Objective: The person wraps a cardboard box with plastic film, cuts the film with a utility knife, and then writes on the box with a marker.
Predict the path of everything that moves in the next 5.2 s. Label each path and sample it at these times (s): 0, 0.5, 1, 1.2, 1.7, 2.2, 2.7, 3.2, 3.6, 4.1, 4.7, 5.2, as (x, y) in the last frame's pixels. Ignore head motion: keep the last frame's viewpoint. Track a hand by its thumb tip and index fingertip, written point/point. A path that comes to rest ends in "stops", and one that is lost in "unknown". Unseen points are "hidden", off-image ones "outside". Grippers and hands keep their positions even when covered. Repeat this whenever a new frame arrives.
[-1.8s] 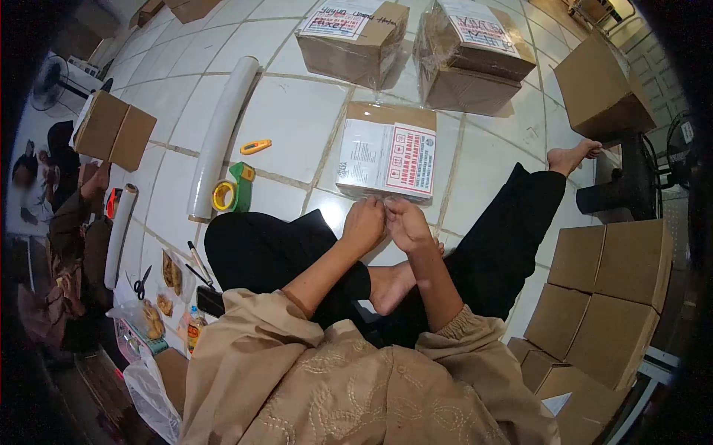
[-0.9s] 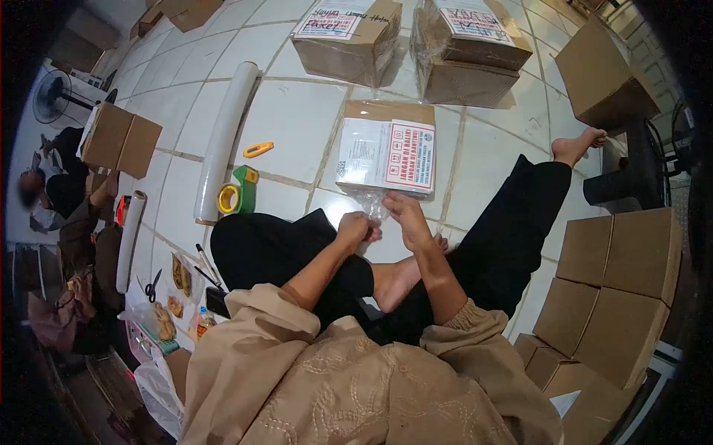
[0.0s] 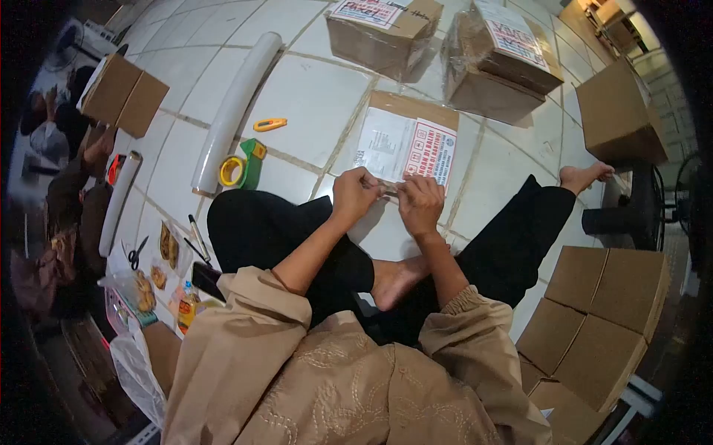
green and yellow tape dispenser: (243, 167) (243, 167) (247, 162) (253, 154) (305, 218) (326, 237) (295, 175) (305, 167) (308, 157) (312, 153) (318, 153) (296, 117)
left hand: (384, 186)/(377, 185) (379, 182)/(369, 184) (248, 175)/(242, 169) (253, 169)/(247, 168) (299, 221)/(272, 218) (323, 250)/(298, 231) (293, 197)/(287, 176) (300, 184)/(295, 167) (302, 172)/(299, 159) (304, 170)/(300, 157) (313, 160)/(300, 156) (304, 125)/(291, 123)
right hand: (402, 190)/(403, 185) (390, 189)/(397, 181) (391, 177)/(409, 174) (397, 183)/(405, 168) (385, 221)/(374, 194) (428, 243)/(424, 237) (459, 216)/(456, 215) (458, 202)/(457, 198) (449, 184)/(454, 172) (342, 184)/(337, 155) (344, 170)/(348, 167) (345, 164)/(338, 134)

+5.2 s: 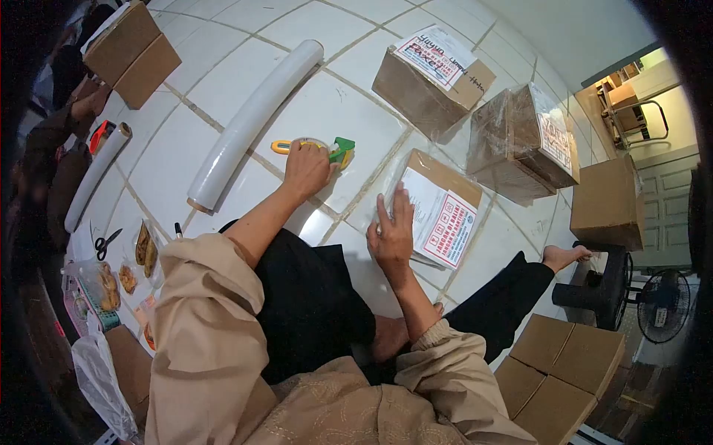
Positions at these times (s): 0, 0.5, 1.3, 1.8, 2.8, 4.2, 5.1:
small film-wrapped cardboard box with white and red labels: (436, 210) (436, 210) (437, 257) (438, 238) (443, 202) stops
left hand: (336, 166)/(322, 159) (370, 192)/(356, 150) (430, 277)/(432, 254) (418, 205)/(407, 192) (369, 229)/(367, 228) (360, 240)/(356, 233) (382, 248)/(395, 231)
right hand: (375, 224)/(379, 194) (432, 206)/(471, 192) (487, 264)/(508, 253) (454, 266)/(480, 263) (429, 283)/(437, 277) (434, 275)/(429, 275) (410, 268)/(412, 242)

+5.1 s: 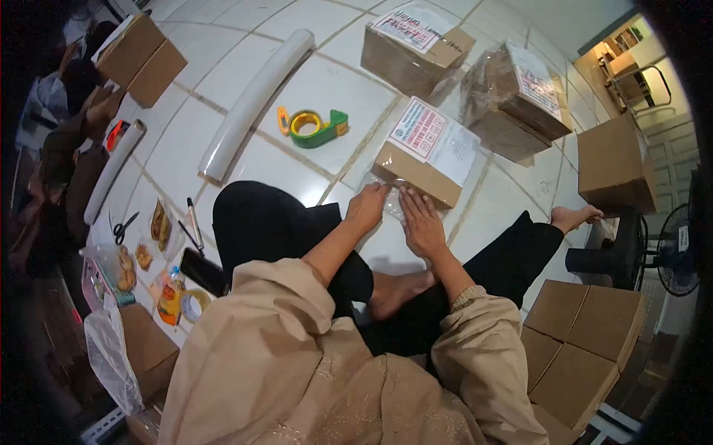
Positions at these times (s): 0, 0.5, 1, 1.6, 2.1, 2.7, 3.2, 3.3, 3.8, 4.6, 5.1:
left hand: (376, 202)/(387, 186) (369, 191)/(365, 186) (394, 193)/(392, 188) (416, 210)/(406, 191) (392, 210)/(398, 185) (395, 201)/(394, 204) (408, 184)/(410, 186) (407, 184)/(407, 185) (394, 189)/(398, 182) (398, 187)/(402, 180) (403, 182)/(401, 173)
right hand: (405, 222)/(404, 195) (388, 225)/(392, 200) (428, 224)/(438, 223) (416, 191)/(413, 186) (413, 200)/(413, 192) (409, 194)/(404, 193) (413, 192)/(408, 172) (414, 190)/(409, 175) (421, 203)/(424, 196) (418, 201)/(419, 192) (421, 193)/(428, 182)

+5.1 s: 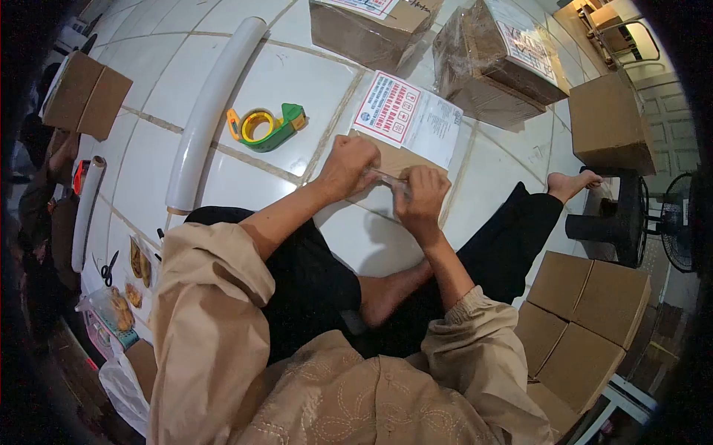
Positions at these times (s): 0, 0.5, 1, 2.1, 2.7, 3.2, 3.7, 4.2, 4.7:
green and yellow tape dispenser: (271, 127) (284, 121) (280, 129) (297, 170) (308, 147) (308, 151) (295, 134) (269, 97) (273, 95)
left hand: (377, 177)/(372, 169) (284, 137)/(273, 122) (273, 134)/(260, 132) (294, 195)/(281, 173) (305, 172)/(295, 154) (299, 167)/(286, 153) (289, 152)/(278, 139) (275, 101)/(262, 108) (282, 104)/(267, 90)
right hand: (399, 187)/(406, 174) (380, 180)/(383, 147) (367, 180)/(385, 141) (440, 215)/(439, 208) (441, 185)/(464, 174) (342, 163)/(334, 140) (338, 157)/(334, 129) (338, 157)/(341, 118) (369, 131)/(391, 100)

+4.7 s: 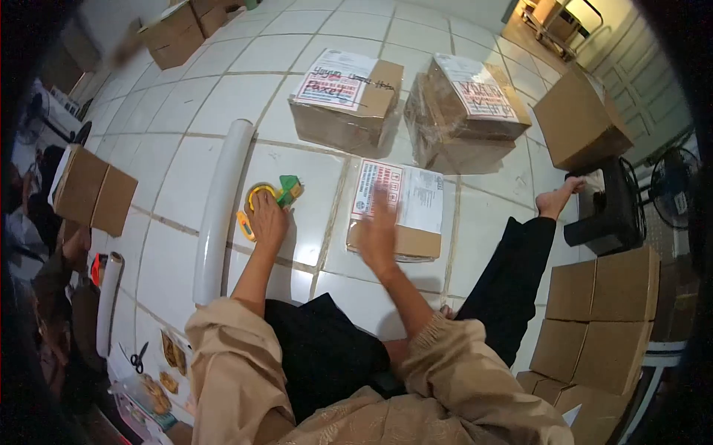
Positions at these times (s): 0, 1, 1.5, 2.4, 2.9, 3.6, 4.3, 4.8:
small film-wrapped cardboard box with white and red labels: (397, 210) (416, 251) (405, 264) (412, 269) (412, 269) (405, 271) (393, 264) (393, 264)
white marker with black lettering: hidden (218, 370) (255, 353) (322, 318) (319, 305) (306, 273) (307, 248) (308, 279)
black marker cap: hidden (225, 387) (274, 373) (357, 338) (360, 328) (464, 265) (484, 217) (467, 216)
left hand: (285, 205)/(269, 193) (372, 359)/(375, 345) (236, 359)/(231, 359) (387, 329)/(385, 322) (397, 303)/(392, 301) (354, 249)/(346, 244) (357, 225)/(353, 215) (364, 241)/(359, 241)
right hand: (366, 219)/(378, 187) (483, 254)/(478, 247) (456, 272)/(448, 260) (387, 338)/(391, 337) (392, 319)/(405, 314) (466, 256)/(460, 252) (467, 216)/(479, 212) (455, 217)/(469, 209)

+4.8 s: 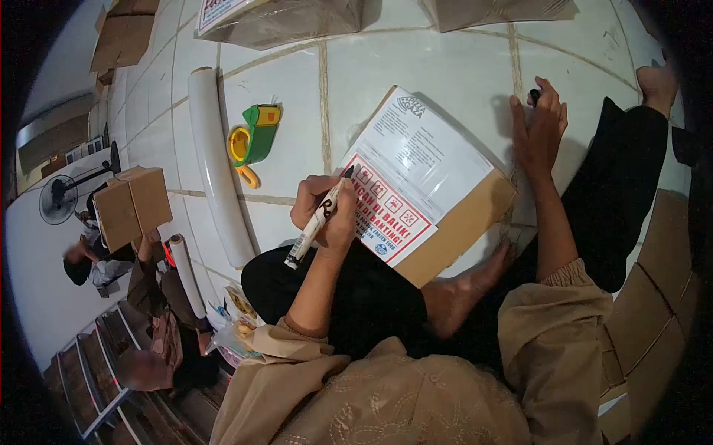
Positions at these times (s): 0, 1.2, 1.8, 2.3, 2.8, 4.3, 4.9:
white marker with black lettering: (319, 218) (311, 222) (329, 234) (325, 235) (334, 235) (307, 222) (342, 239)
left hand: (343, 181)/(336, 184) (343, 185)/(339, 189) (360, 192)/(351, 196) (359, 197)/(354, 201) (369, 196)/(361, 197) (346, 195)/(339, 196) (378, 205)/(369, 203)
right hand: (514, 97)/(538, 82) (513, 98)/(536, 88) (514, 98)/(536, 89) (513, 98)/(534, 89) (513, 98)/(535, 87) (516, 98)/(533, 94) (514, 97)/(532, 97)

